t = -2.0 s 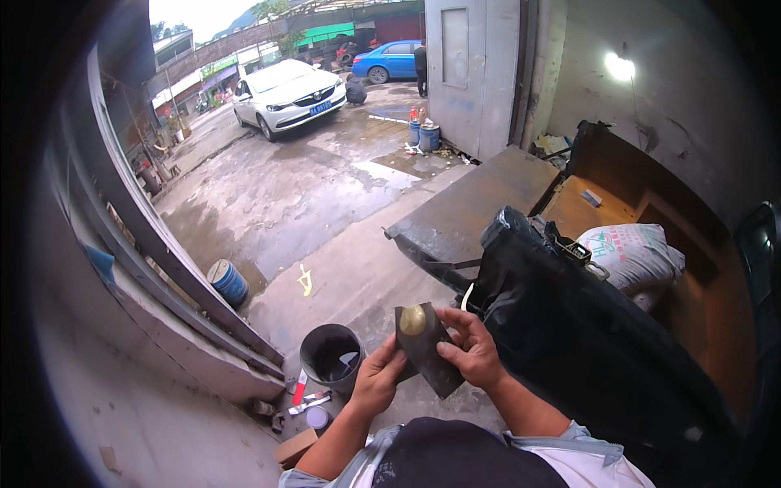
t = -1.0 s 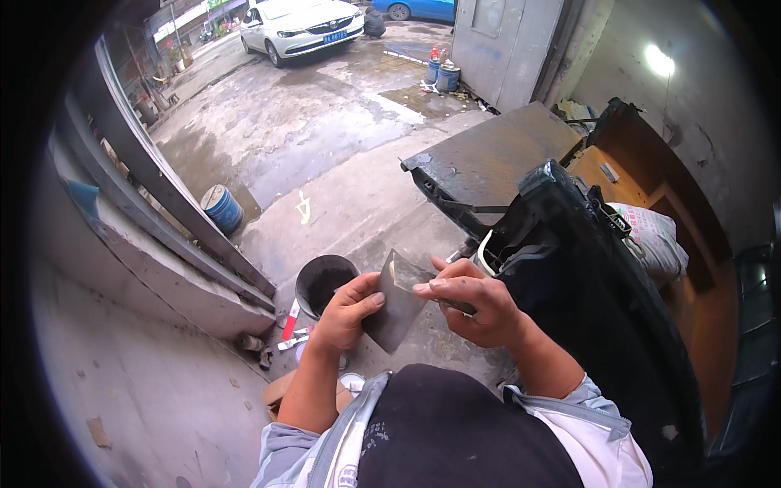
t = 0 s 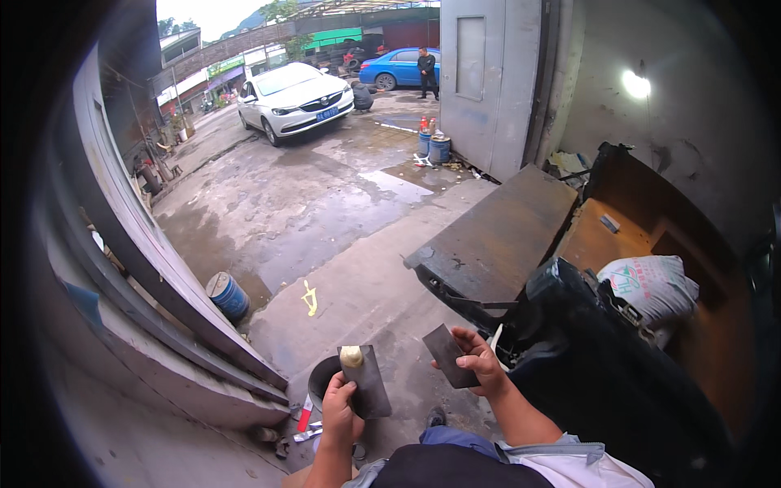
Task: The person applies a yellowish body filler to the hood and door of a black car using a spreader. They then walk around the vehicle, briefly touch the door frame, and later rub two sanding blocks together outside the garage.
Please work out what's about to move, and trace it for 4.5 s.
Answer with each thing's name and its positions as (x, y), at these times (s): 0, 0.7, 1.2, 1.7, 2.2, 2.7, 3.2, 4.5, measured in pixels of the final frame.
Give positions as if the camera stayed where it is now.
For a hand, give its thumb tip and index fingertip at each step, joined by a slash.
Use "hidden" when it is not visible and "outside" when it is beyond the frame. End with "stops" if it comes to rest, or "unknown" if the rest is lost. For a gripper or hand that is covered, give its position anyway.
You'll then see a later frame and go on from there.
dark rectangular metal spreader: (364, 381) (357, 329) (326, 291) (359, 253) (369, 225) (319, 189) (331, 171) (364, 137)
shiny rectangular metal spreader: (451, 356) (427, 300) (415, 273) (428, 257) (400, 240) (327, 199) (362, 183) hidden
left hand: (356, 385)/(356, 370) (354, 332)/(348, 321) (324, 294)/(319, 283) (355, 254)/(353, 244) (366, 224)/(368, 221) (314, 189)/(318, 187) (327, 169)/(330, 168) (361, 136)/(359, 135)
right hand: (460, 363)/(453, 331) (437, 301)/(430, 278) (424, 274)/(421, 253) (437, 255)/(437, 238) (404, 234)/(408, 222) (329, 194)/(334, 186) (364, 177)/(377, 171) (379, 145)/(376, 132)

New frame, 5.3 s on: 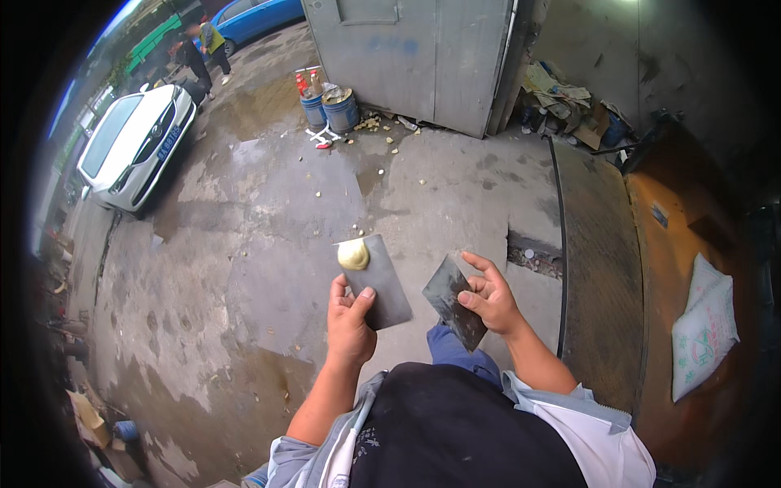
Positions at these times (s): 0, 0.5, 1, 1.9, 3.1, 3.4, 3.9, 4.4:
dark rectangular metal spreader: (373, 282) (434, 164) (406, 114) (391, 73) (335, 70) (345, 81) (358, 118) (372, 123)
shiny rectangular metal spreader: (456, 303) (464, 194) (430, 120) (403, 40) (349, 67) (340, 71) (342, 93) (352, 108)
left hand: (371, 291)/(359, 270) (435, 179)/(433, 158) (411, 121)/(413, 102) (383, 71)/(385, 71) (336, 72)/(335, 70) (341, 83)/(343, 81) (357, 116)/(355, 121) (371, 122)/(369, 127)
right hand: (459, 299)/(463, 255) (469, 191)/(474, 161) (437, 117)/(444, 96) (411, 47)/(401, 29) (352, 64)/(347, 63) (344, 67)/(340, 68) (347, 93)/(340, 91) (356, 112)/(348, 110)

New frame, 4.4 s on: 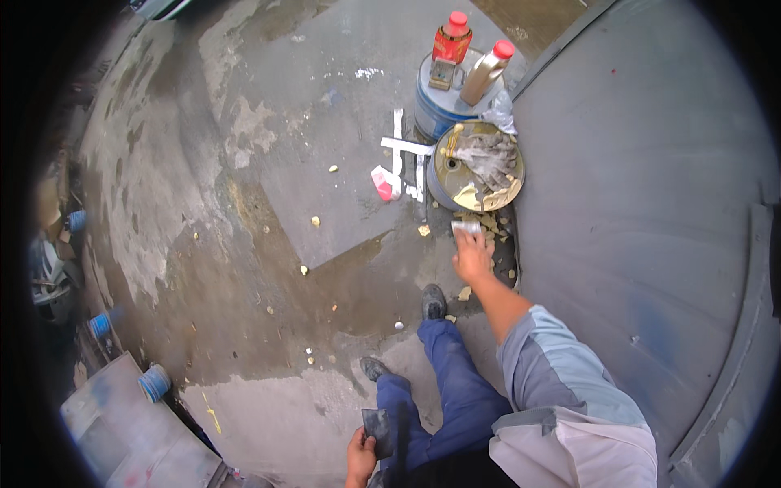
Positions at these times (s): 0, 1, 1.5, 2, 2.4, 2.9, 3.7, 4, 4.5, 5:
dark rectangular metal spreader: (377, 432) (318, 483) outside outside outside outside outside outside outside outside
shiny rectangular metal spreader: (467, 233) outside outside outside (427, 470) (500, 455) outside outside outside outside
left hand: (372, 438)/(370, 425) outside/(306, 477) outside outside outside outside outside outside outside outside
right hand: (456, 259)/(457, 229) outside outside outside (452, 476)/(452, 452) (512, 454)/(491, 459) outside outside outside outside/(454, 485)

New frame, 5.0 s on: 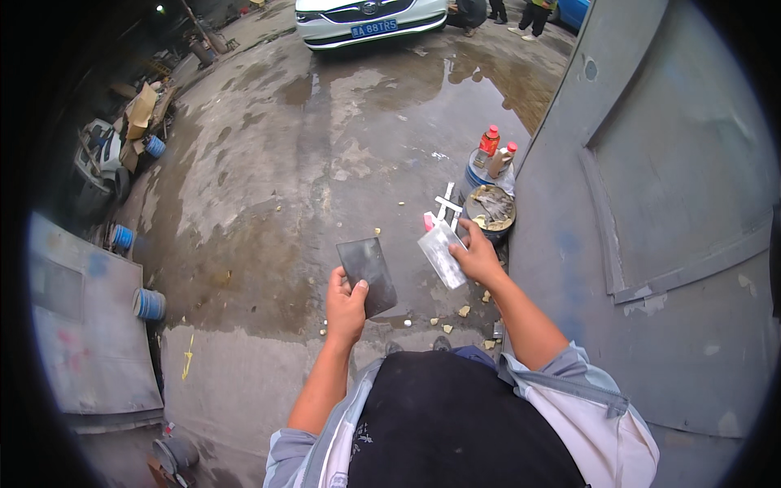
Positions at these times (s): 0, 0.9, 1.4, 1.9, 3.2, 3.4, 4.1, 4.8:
dark rectangular metal spreader: (367, 277) (360, 275) (398, 315) (354, 277) (346, 288) (335, 277) (346, 267) (357, 266)
shiny rectangular metal spreader: (444, 255) (397, 280) (401, 253) (378, 292) (403, 257) (390, 302) (385, 279) (394, 272)
left hand: (362, 283)/(356, 267) (348, 273)/(366, 255) (378, 313)/(390, 297) (340, 283)/(345, 255) (326, 279)/(342, 258) (312, 271)/(320, 245) (334, 274)/(333, 249) (339, 269)/(338, 242)
right hand: (450, 250)/(460, 224) (403, 275)/(395, 238) (409, 251)/(396, 223) (384, 279)/(376, 246) (412, 249)/(399, 227) (399, 293)/(385, 270) (389, 268)/(382, 242) (399, 267)/(391, 246)

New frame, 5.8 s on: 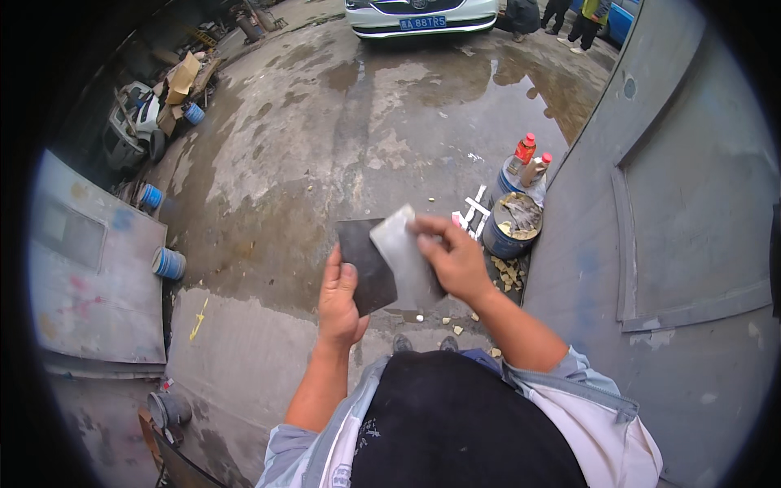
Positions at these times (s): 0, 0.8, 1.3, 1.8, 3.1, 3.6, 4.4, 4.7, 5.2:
dark rectangular metal spreader: (366, 266) (324, 346) (229, 384) (206, 400) (170, 413) (157, 398) (125, 354) (126, 339) (116, 343)
shiny rectangular metal spreader: (409, 256) (314, 286) (264, 418) (227, 426) (147, 384) (136, 380) (140, 314) (132, 333) (125, 322)
left hand: (349, 264)/(350, 237) (305, 349)/(302, 327) (215, 384)/(230, 360) (200, 411)/(207, 393) (162, 420)/(170, 405) (155, 400)/(155, 399) (124, 355)/(124, 353) (125, 340)/(126, 335) (116, 344)/(116, 343)
right hand: (418, 255)/(412, 236) (319, 279)/(308, 251) (260, 412)/(246, 394) (213, 417)/(208, 404) (147, 380)/(139, 378) (141, 376)/(129, 378) (136, 312)/(137, 301) (126, 328)/(130, 325) (122, 321)/(123, 310)

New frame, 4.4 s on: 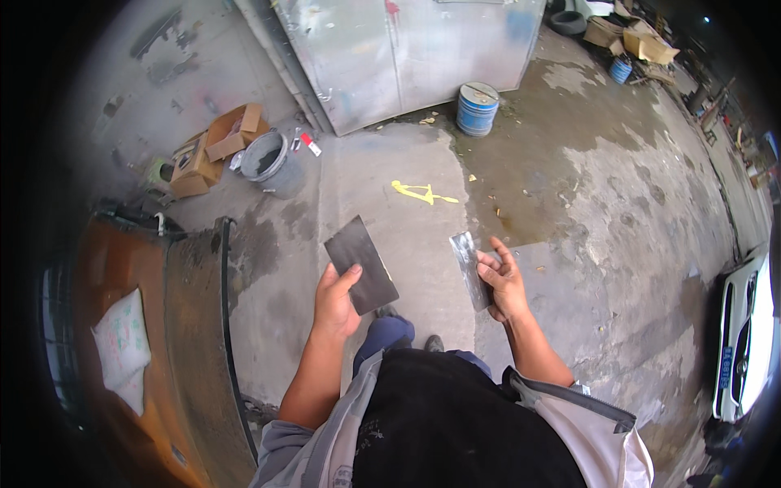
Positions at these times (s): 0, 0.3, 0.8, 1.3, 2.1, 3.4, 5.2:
dark rectangular metal spreader: (361, 265) (391, 219) (350, 135) (361, 104) (345, 80) (368, 89) (341, 66)
shiny rectangular metal spreader: (470, 270) (424, 265) (414, 164) (430, 106) (393, 91) (406, 70) (396, 82)
left hand: (358, 265)/(358, 247) (389, 222)/(399, 211) (350, 138)/(348, 129) (359, 105)/(359, 99) (345, 79)/(343, 76) (364, 72)/(367, 79) (341, 68)/(337, 66)
right hand: (476, 266)/(489, 239) (430, 244)/(428, 220) (415, 159)/(433, 141) (432, 105)/(447, 84) (407, 93)/(402, 74) (409, 70)/(408, 51) (401, 78)/(403, 63)

